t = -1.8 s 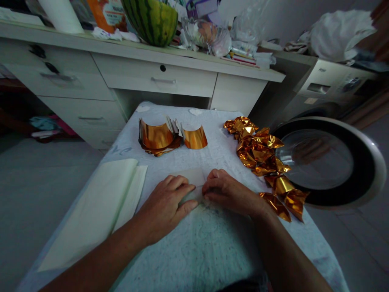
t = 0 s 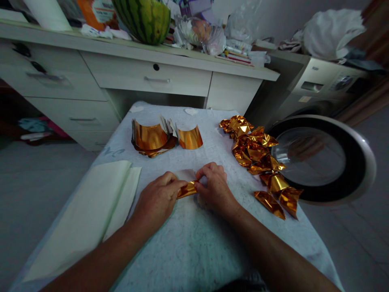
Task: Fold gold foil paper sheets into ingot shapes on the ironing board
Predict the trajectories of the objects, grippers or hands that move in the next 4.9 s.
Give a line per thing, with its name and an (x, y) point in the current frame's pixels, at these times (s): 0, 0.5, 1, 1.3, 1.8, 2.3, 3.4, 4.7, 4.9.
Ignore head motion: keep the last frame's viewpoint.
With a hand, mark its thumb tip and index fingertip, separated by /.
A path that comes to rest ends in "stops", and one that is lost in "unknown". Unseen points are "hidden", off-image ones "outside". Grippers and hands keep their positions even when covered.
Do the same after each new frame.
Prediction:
left hand: (178, 189)/(189, 187) (178, 188)/(189, 185) (178, 187)/(188, 185) (178, 187)/(188, 185) (178, 187)/(188, 185) (179, 187)/(188, 185) (172, 190)/(181, 189) (176, 223)/(175, 198) (174, 225)/(172, 200)
right hand: (198, 183)/(196, 180) (198, 183)/(198, 173) (198, 183)/(198, 174) (199, 183)/(199, 175) (197, 183)/(193, 183) (194, 184)/(194, 183) (188, 186)/(195, 183) (192, 184)/(195, 182) (191, 184)/(196, 183)

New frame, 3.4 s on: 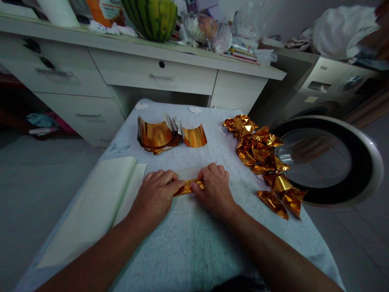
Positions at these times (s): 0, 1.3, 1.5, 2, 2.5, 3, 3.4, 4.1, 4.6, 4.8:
left hand: (176, 187)/(185, 187) (180, 219)/(179, 195) (178, 221)/(176, 196) (179, 224)/(178, 200) (172, 216)/(174, 200) (169, 211)/(174, 202) (180, 196)/(182, 193) (172, 193)/(178, 195) (175, 186)/(185, 178) (178, 185)/(186, 175)
right hand: (192, 183)/(199, 181) (195, 181)/(199, 180) (195, 181)/(199, 180) (180, 188)/(199, 180) (194, 187)/(199, 181) (207, 186)/(199, 182) (209, 186)/(200, 182) (204, 189)/(197, 186) (208, 182)/(199, 182) (208, 180)/(200, 183)

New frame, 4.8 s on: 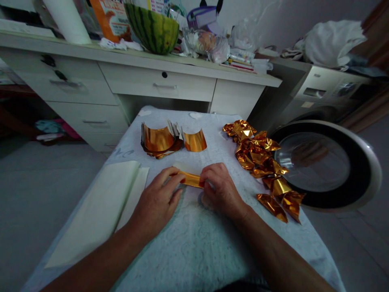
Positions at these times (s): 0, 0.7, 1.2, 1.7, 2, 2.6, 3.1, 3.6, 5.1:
gold foil sheet with white backing: (190, 178) (187, 184) (185, 182) (186, 182) (186, 181) (186, 182) (186, 182) (186, 185) (187, 185)
left hand: (179, 188)/(187, 179) (179, 194)/(185, 191) (181, 194)/(184, 196) (183, 195)/(185, 199) (183, 191)/(184, 196) (182, 191)/(183, 196) (182, 191)/(184, 194) (181, 191)/(190, 188) (176, 193)/(190, 187)
right hand: (208, 184)/(200, 186) (197, 196)/(192, 196) (197, 198)/(192, 196) (197, 196)/(194, 197) (195, 192)/(193, 194) (193, 190)/(195, 193) (193, 189)/(196, 191) (195, 190)/(194, 185) (202, 191)/(190, 168)

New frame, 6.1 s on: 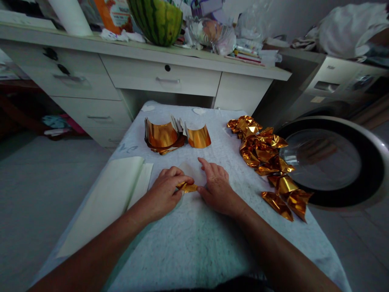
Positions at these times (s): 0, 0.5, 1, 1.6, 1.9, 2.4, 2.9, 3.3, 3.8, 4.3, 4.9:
gold foil sheet with white backing: (190, 181) (189, 179) (188, 177) (187, 171) (192, 175) (197, 179) (195, 181) stops
left hand: (181, 190)/(195, 183) (188, 187)/(195, 185) (182, 178)/(180, 155) (179, 173)/(175, 162) (185, 179)/(181, 162) (182, 188)/(195, 172) (192, 198)/(193, 203) (193, 197)/(195, 201) (191, 199)/(189, 200) (190, 198)/(188, 200) (188, 192)/(188, 200)
right hand: (201, 187)/(199, 159) (198, 185)/(203, 164) (196, 187)/(201, 164) (205, 173)/(207, 159) (204, 172)/(205, 167) (205, 172)/(209, 164) (201, 177)/(198, 174) (207, 186)/(197, 188) (199, 195)/(198, 195) (196, 195)/(196, 196) (195, 190)/(198, 193)

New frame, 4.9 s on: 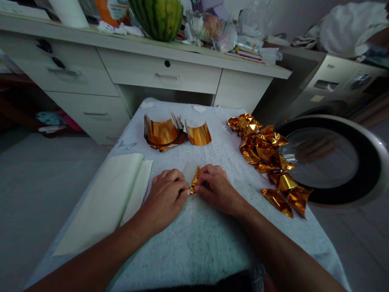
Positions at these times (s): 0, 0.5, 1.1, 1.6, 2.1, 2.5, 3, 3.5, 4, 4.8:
gold foil sheet with white backing: (192, 178) (192, 178) (192, 178) (192, 179) (194, 179) (194, 180) (194, 181) (194, 179) (192, 180) (193, 170)
left hand: (189, 190)/(188, 197) (189, 191)/(185, 197) (186, 192)/(189, 186) (186, 192)/(194, 187) (187, 193)/(193, 187) (188, 192)/(193, 186) (186, 193)/(194, 186) (191, 190)/(194, 188) (189, 188)/(187, 167) (185, 175)/(177, 152)
right hand: (196, 188)/(198, 190) (196, 188)/(199, 190) (196, 188)/(198, 188) (196, 189)/(196, 185) (195, 190)/(195, 181) (203, 188)/(196, 179) (206, 187)/(192, 174) (205, 178)/(200, 172) (201, 175)/(200, 171) (204, 174)/(204, 166)

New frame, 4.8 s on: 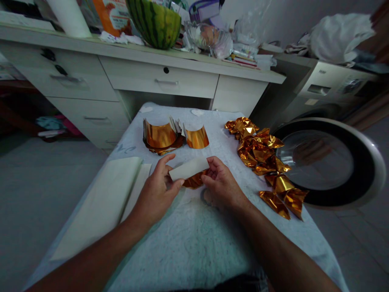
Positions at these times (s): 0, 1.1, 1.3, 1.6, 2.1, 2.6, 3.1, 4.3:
gold foil sheet with white backing: (191, 173) (190, 167) (189, 169) (188, 171) (186, 178) (186, 182) stops
left hand: (183, 178)/(175, 156) (179, 170)/(176, 168) (184, 174)/(185, 168) (185, 177)/(183, 166) (181, 177)/(186, 165) (180, 182)/(190, 174) (182, 189)/(190, 183) (182, 189)/(191, 183)
right hand: (201, 177)/(202, 169) (196, 176)/(201, 172) (193, 178)/(197, 173) (190, 184)/(195, 168) (209, 192)/(194, 182) (195, 195)/(187, 199) (190, 196)/(188, 198) (188, 190)/(189, 190)

